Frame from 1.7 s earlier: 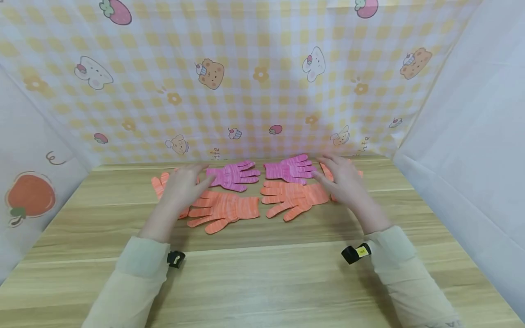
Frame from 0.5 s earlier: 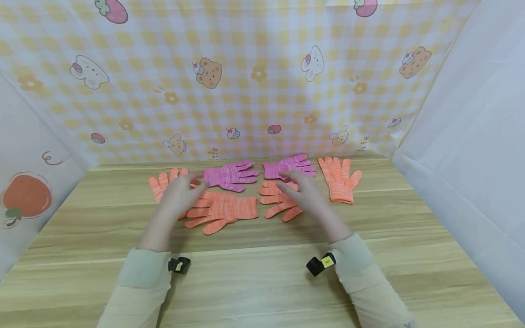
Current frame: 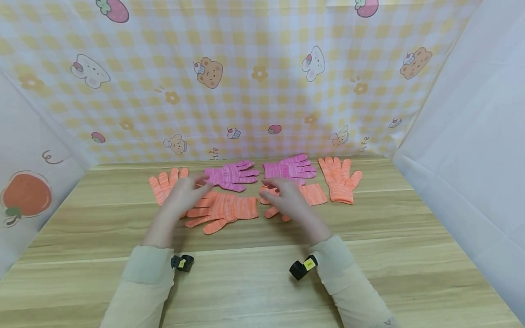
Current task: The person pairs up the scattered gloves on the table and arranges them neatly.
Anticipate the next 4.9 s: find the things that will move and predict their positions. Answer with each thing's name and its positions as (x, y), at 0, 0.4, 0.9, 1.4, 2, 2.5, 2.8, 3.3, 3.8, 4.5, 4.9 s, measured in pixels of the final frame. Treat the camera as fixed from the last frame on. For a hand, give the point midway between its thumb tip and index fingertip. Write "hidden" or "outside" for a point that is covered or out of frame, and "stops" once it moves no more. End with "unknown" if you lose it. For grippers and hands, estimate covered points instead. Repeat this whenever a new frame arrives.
left hand: (208, 180) (209, 185) (212, 193) (213, 198) (212, 199) (209, 206) (208, 204) (212, 202) (213, 198) (212, 194) (209, 194)
right hand: (257, 186) (249, 191) (245, 197) (245, 203) (244, 202) (243, 203) (242, 203) (242, 201) (242, 195) stops

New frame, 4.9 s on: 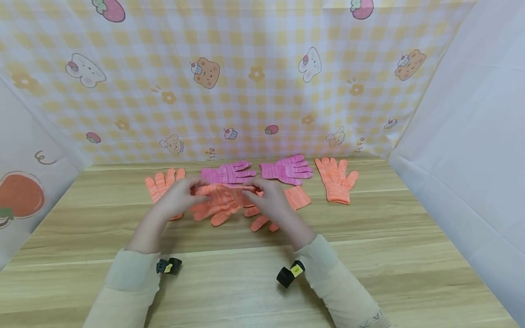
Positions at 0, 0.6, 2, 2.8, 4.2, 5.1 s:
orange knit glove: (222, 199) (221, 199) (210, 207) (208, 209) (204, 222) (206, 229)
left hand: (206, 194) (197, 191) (192, 185) (193, 187) (187, 198) (186, 201)
right hand: (240, 193) (232, 190) (212, 211) (202, 245) (224, 212) (228, 212)

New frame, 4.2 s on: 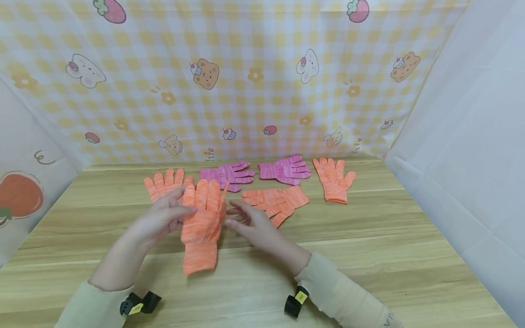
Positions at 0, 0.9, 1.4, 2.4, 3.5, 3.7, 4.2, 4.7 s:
orange knit glove: (203, 221) (206, 228) (207, 233) (208, 239) stops
left hand: (187, 197) (185, 200) (185, 204) (186, 207) (194, 218) (200, 226) (203, 237) (202, 238)
right hand: (224, 211) (228, 211) (227, 217) (227, 224) (222, 230) (218, 238) (215, 247) (215, 249)

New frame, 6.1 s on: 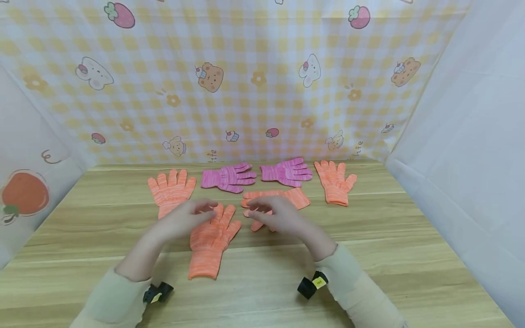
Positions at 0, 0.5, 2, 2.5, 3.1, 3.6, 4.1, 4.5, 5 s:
orange knit glove: (281, 196) (281, 196) (281, 196) (280, 201) (279, 207) stops
left hand: (214, 209) (222, 196) unknown
right hand: (243, 210) (261, 195) (298, 183) unknown

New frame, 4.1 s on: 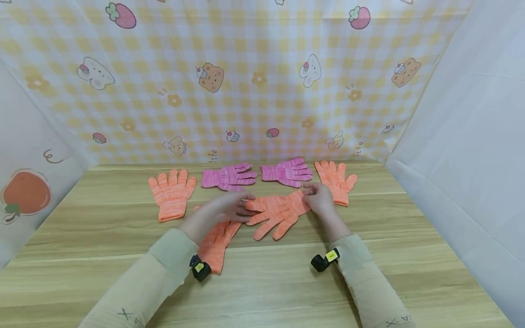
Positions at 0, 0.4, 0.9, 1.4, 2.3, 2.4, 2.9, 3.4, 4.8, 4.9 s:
orange knit glove: (281, 210) (281, 209) (282, 207) (280, 201) (277, 198) (277, 198) (274, 201) (270, 205) (242, 203) (239, 204)
left hand: (250, 198) (253, 204) (251, 205) (249, 204) (247, 206) (248, 207) (249, 207) (248, 202) (229, 202) (229, 201)
right hand: (301, 192) (301, 189) (298, 181) (292, 176) (285, 176) (284, 177) (276, 183) (260, 200) (233, 233) (233, 235)

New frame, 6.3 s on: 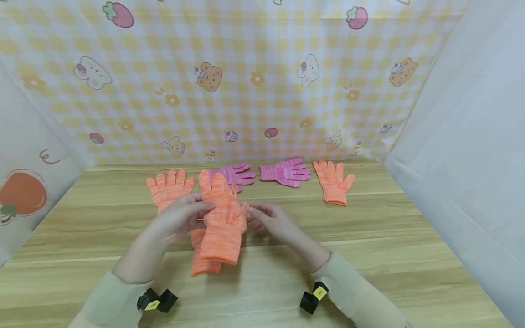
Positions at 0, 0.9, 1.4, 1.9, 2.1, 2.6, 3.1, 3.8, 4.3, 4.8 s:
orange knit glove: (222, 218) (215, 223) (211, 225) (210, 229) (210, 231) (210, 234) stops
left hand: (213, 206) (200, 213) (189, 206) (186, 210) (187, 212) (187, 214) (185, 214) (186, 218) stops
right hand: (244, 209) (234, 207) (228, 204) (225, 211) (225, 213) (226, 216) (233, 216) stops

